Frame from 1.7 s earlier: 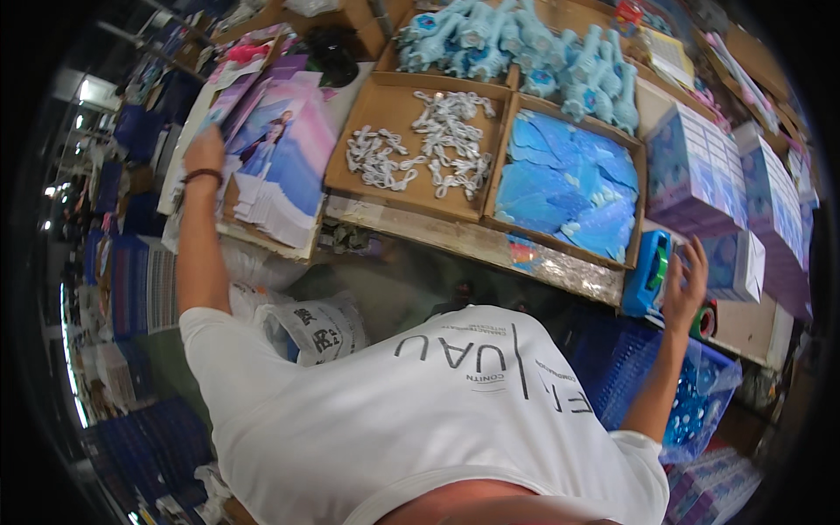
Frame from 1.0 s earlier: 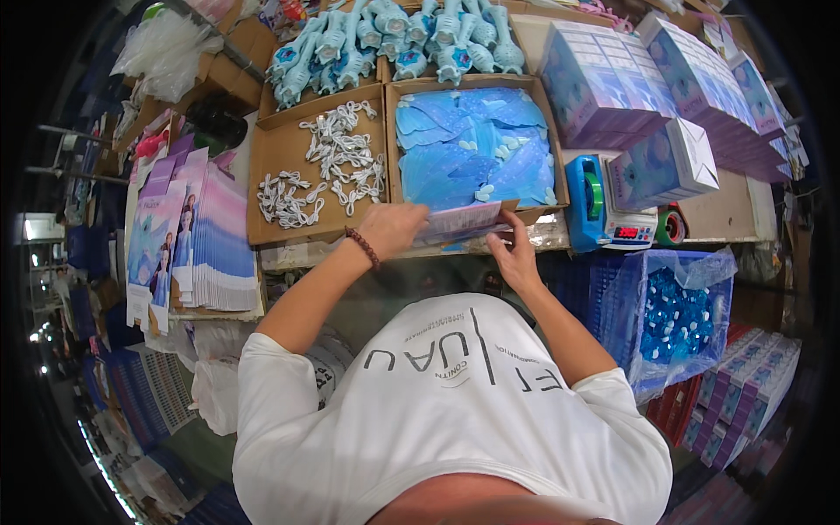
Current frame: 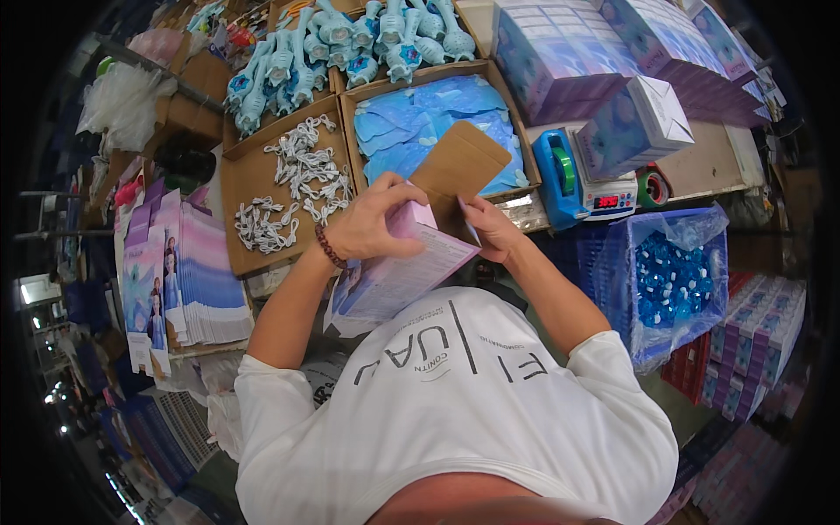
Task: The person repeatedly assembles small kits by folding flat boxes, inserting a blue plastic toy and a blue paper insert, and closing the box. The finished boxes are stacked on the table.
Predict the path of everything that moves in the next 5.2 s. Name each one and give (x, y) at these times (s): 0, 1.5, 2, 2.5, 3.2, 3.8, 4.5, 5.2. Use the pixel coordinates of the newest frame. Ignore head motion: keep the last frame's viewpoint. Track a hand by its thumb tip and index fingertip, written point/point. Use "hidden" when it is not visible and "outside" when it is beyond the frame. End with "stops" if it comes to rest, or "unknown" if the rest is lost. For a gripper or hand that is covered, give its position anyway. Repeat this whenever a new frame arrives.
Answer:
purple printed folding toy box: (407, 262) (391, 270) (435, 285) (395, 271) (332, 277) (358, 243) (354, 260) (351, 250)
light blue plastic toy wand: (404, 47) (404, 47) (404, 47) (404, 47) (404, 47) (404, 47) (411, 52) (409, 160)
left hand: (416, 249)/(422, 199) (394, 276)/(380, 223) (456, 301)/(442, 255) (415, 311)/(399, 281) (311, 304)/(274, 282) (331, 275)/(308, 226) (342, 276)/(301, 241) (327, 290)/(295, 245)
right hand: (462, 205)/(445, 188) (566, 193)/(568, 188) (571, 205)/(567, 208) (525, 236)/(519, 237) (331, 287)/(354, 279) (370, 259)/(337, 222) (395, 59)/(427, 48) (389, 181)/(397, 151)

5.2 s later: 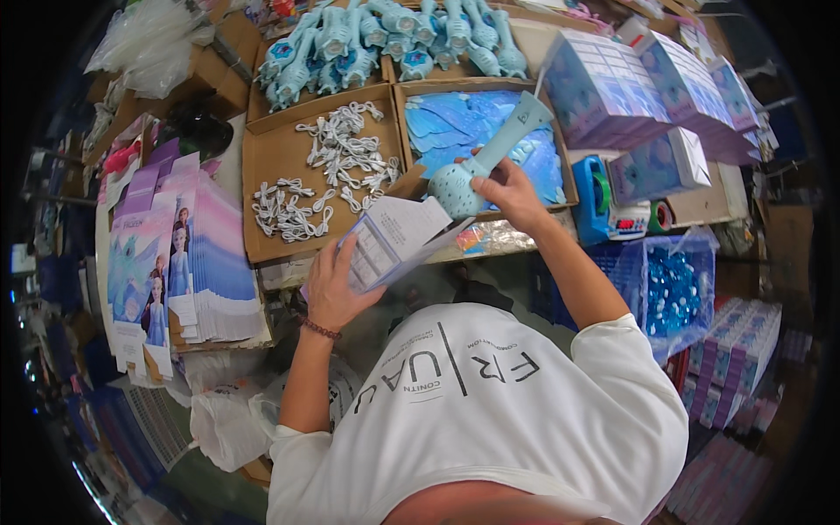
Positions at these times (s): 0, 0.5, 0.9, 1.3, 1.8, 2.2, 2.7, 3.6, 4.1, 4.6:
purple printed folding toy box: (387, 247) (509, 239) (559, 235) (533, 217) (557, 238) (571, 247) (495, 245) (488, 231) stops
light blue plastic toy wand: (483, 163) (582, 215) (570, 237) (541, 219) (566, 233) (580, 239) (515, 227) (496, 218) stops
pair of small blue bottles with white caps: hidden hidden hidden hidden (631, 281) (647, 235) (495, 258) (474, 245) stops
blue wing-shaped inserts: hidden hidden hidden hidden hidden hidden hidden (432, 120) (436, 158) (429, 205)
left hand: (377, 286)/(353, 233) (472, 273)/(474, 215) (539, 259)/(558, 219) (527, 243)/(522, 201) (544, 270)/(552, 230) (551, 281)/(560, 227) (493, 282)/(471, 220) (412, 164)/(411, 164) (424, 160)/(420, 150) (420, 202)/(429, 192)
right hand: (474, 180)/(473, 153) (576, 237)/(586, 196) (635, 258)/(642, 237) (608, 281)/(618, 261) (628, 274)/(635, 271) (653, 245)/(670, 218) (526, 274)/(528, 236) (444, 120)/(436, 114) (460, 143)/(453, 136) (463, 157)/(433, 166)

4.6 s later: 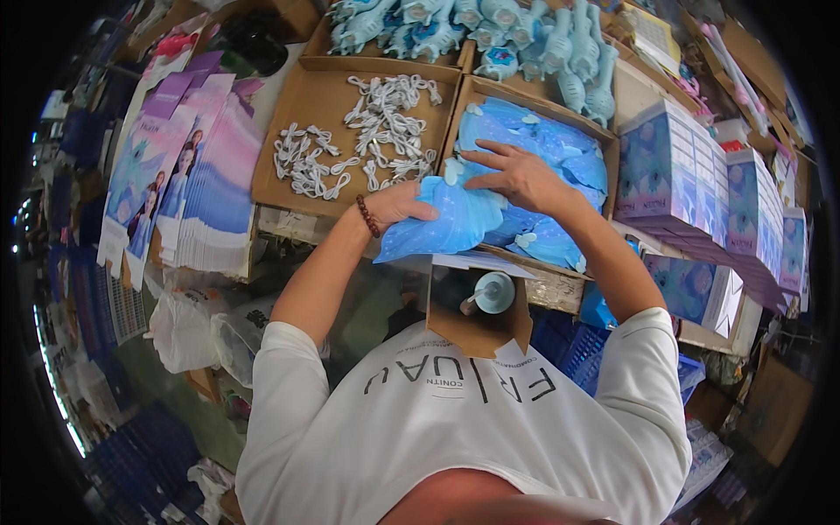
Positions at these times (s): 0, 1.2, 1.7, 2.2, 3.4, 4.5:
blue wing-shaped inserts: (444, 220) (462, 199) (586, 207) (595, 282) (495, 313) hidden
coiled white cable: hidden hidden (340, 158) (460, 281) hidden hidden
left hand: (435, 216)/(450, 206) (428, 177)/(426, 174) (351, 170)/(354, 158) (439, 288)/(465, 247) (466, 329)/(462, 284) (470, 306)/(480, 296)
right hand: (501, 186)/(465, 183) (505, 196)/(506, 181) (608, 213)/(611, 203) (672, 301)/(681, 281) (539, 325)/(553, 271) (502, 315)/(511, 311)

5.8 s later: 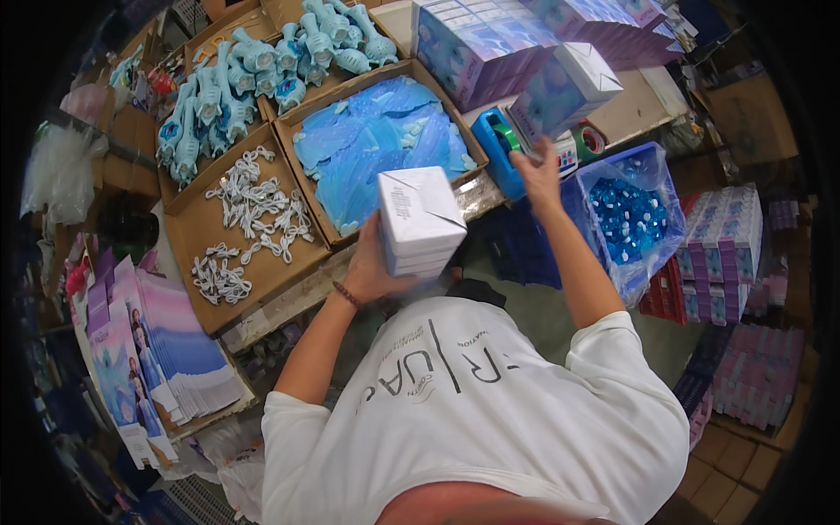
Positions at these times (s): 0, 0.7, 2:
purple printed folding toy box: (420, 226) (480, 24) (504, 1)
closed purple printed toy box: (562, 94) (564, 17) (541, 1)
left hand: (414, 279)/(379, 209) (479, 19)/(441, 14) (493, 4)/(482, 1)
right hand: (511, 150)/(539, 136) (570, 47)/(590, 26) (557, 16)/(547, 7)

